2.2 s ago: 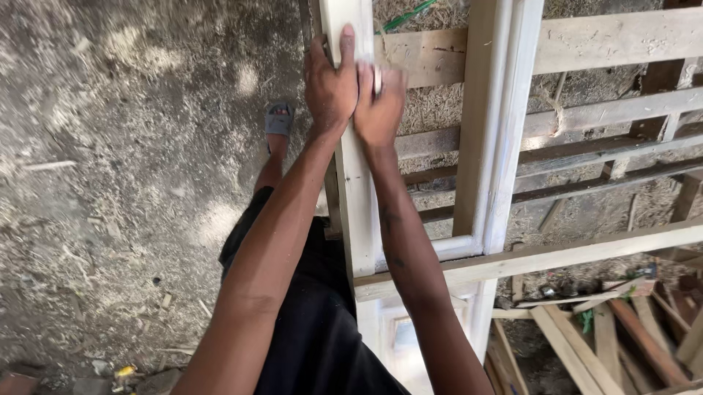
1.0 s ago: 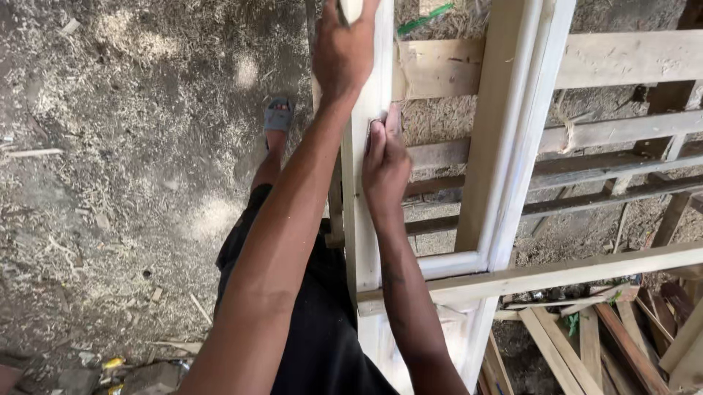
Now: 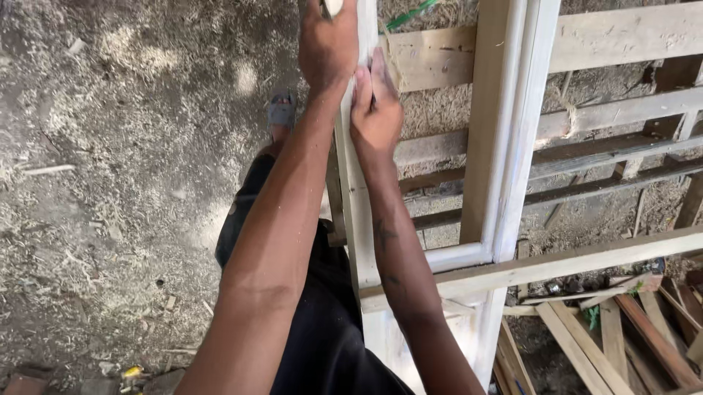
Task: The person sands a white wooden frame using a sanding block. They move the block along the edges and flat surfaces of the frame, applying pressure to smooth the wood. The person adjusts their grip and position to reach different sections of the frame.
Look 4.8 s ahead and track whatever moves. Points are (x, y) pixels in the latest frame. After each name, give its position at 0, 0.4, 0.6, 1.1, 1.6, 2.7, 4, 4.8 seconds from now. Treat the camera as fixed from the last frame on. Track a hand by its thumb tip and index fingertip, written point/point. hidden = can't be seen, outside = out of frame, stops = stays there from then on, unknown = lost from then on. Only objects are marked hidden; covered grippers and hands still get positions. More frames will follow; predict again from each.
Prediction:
folded red sandpaper: (369, 79) (375, 110) (380, 112) (386, 120) (385, 98) (384, 118) (375, 100) (378, 64)
right hand: (364, 71)/(375, 47) (366, 108)/(379, 87) (370, 105)/(368, 105) (372, 106)/(377, 104) (372, 85)/(377, 102) (371, 103)/(375, 114) (374, 100)/(373, 91) (375, 60)/(380, 43)

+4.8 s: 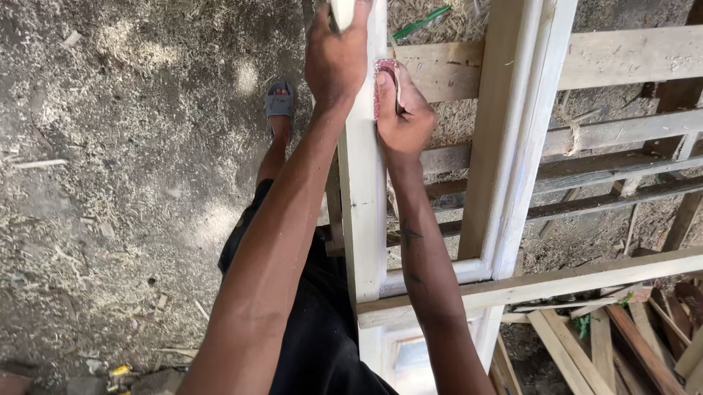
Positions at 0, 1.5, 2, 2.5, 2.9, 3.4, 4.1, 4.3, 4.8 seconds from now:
folded red sandpaper: (387, 79) hidden hidden (381, 106) (380, 100) (378, 100) (373, 65) (375, 132) (380, 109)
left hand: outside/(335, 5) (556, 305)/(526, 290) (502, 205)/(481, 197) outside/(336, 7) outside/(331, 9) outside/(329, 1) outside/(331, 3) stops
right hand: (384, 75)/(390, 58) (574, 316)/(573, 312) (526, 292)/(524, 288) (378, 112)/(377, 101) (376, 104)/(380, 89) (373, 97)/(377, 82) (370, 80)/(374, 63) (370, 131)/(371, 120) (374, 110)/(376, 101)

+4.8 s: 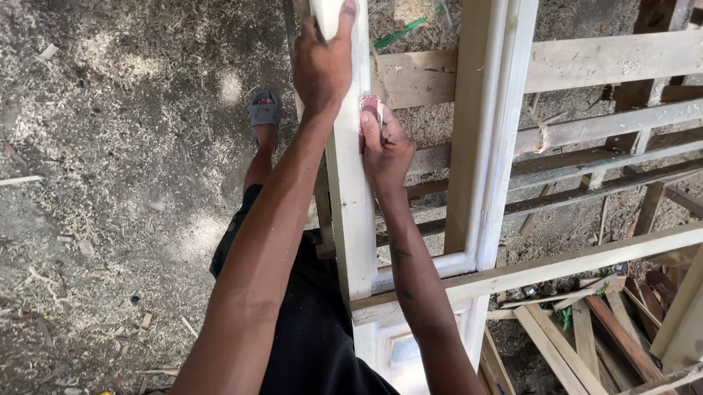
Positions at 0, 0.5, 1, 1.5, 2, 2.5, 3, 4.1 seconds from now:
folded red sandpaper: (371, 111) (370, 101) (376, 91) (373, 96) (373, 103) (375, 121) (367, 150) (377, 157)
left hand: (348, 12)/(321, 19) (354, 139)/(323, 107) (349, 132)/(328, 103) (346, 124)/(329, 102) (339, 12)/(328, 12) (338, 9)/(329, 8) (302, 6)/(294, 10) (312, 15)/(297, 6)
right hand: (366, 112)/(367, 104) (369, 103)/(372, 89) (374, 100)/(377, 86) (371, 105)/(378, 90) (371, 110)/(368, 103) (373, 118)/(375, 103) (362, 154)/(361, 143) (373, 159)/(373, 148)

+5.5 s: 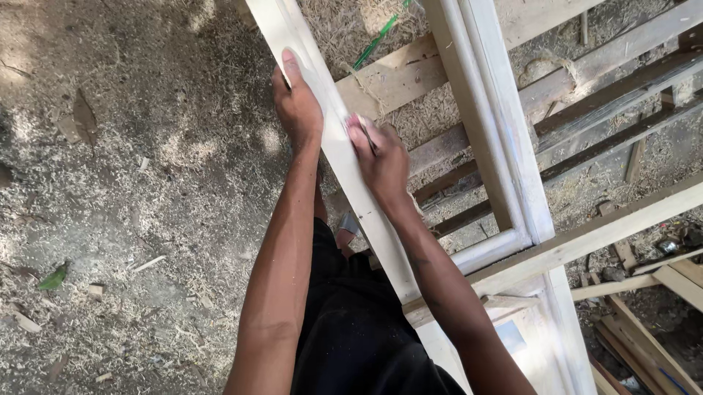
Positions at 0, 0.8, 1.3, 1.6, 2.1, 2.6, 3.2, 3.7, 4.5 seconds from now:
folded red sandpaper: (357, 126) (350, 118) (356, 141) (346, 117) (352, 130) (362, 133) (323, 52) (299, 4) (316, 41)
right hand: (353, 130)/(359, 118) (348, 129)/(349, 118) (352, 135)/(352, 124) (347, 126)/(350, 114) (348, 132)/(352, 119) (359, 135)/(361, 126) (323, 58)/(326, 44) (293, 3)/(303, 4) (312, 52)/(316, 42)

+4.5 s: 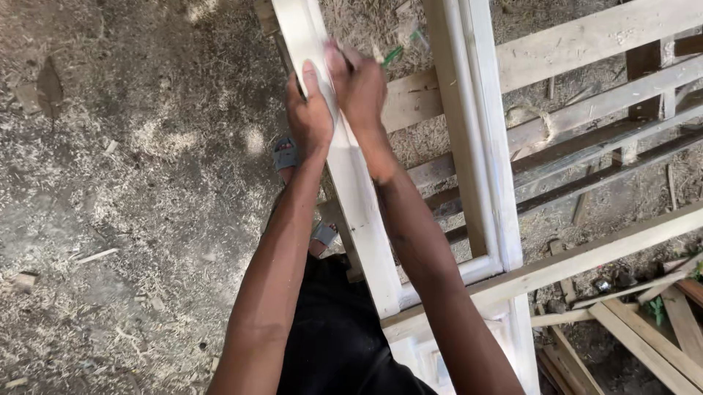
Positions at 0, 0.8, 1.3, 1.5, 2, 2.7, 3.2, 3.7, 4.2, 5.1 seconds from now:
folded red sandpaper: (337, 55) (369, 151) (371, 165) (393, 225) (394, 222) (385, 237) (390, 254) (360, 143) (385, 228) (352, 145)
left hand: (306, 65)/(303, 62) (305, 74)/(296, 67) (306, 78)/(302, 75) (308, 75)/(307, 74) (306, 75)/(307, 73) (348, 104)/(321, 81) (369, 249)/(384, 240) (337, 137)/(351, 115) (320, 63)/(305, 68) (307, 49)/(292, 47)
right hand: (334, 64)/(336, 55) (367, 162)/(367, 153) (373, 173)/(375, 166) (386, 220)/(389, 212) (388, 223)/(394, 214) (380, 243)/(385, 233) (384, 272)/(387, 251) (346, 181)/(358, 145) (376, 255)/(390, 223) (357, 184)/(358, 154)

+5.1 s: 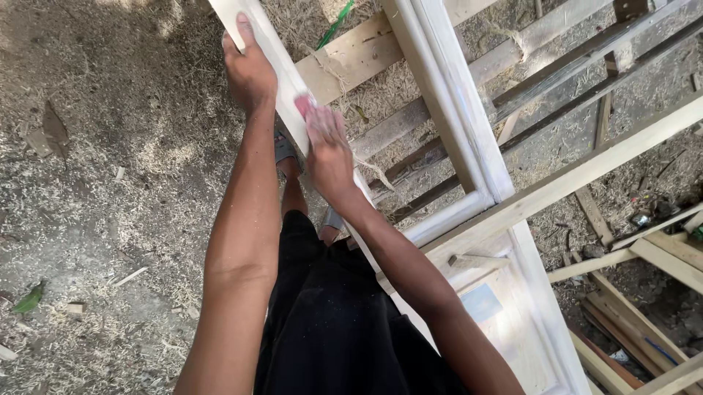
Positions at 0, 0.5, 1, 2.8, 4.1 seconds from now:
folded red sandpaper: (306, 108) (365, 198) (327, 146) (350, 202) (342, 183)
left hand: (240, 22)/(233, 27) (243, 32)/(237, 33) (246, 36)/(237, 41) (260, 56)/(250, 63) (245, 50)/(254, 58)
right hand: (322, 147)/(314, 115) (368, 221)/(367, 195) (320, 154)/(325, 136) (339, 201)/(345, 181) (328, 179)/(332, 160)

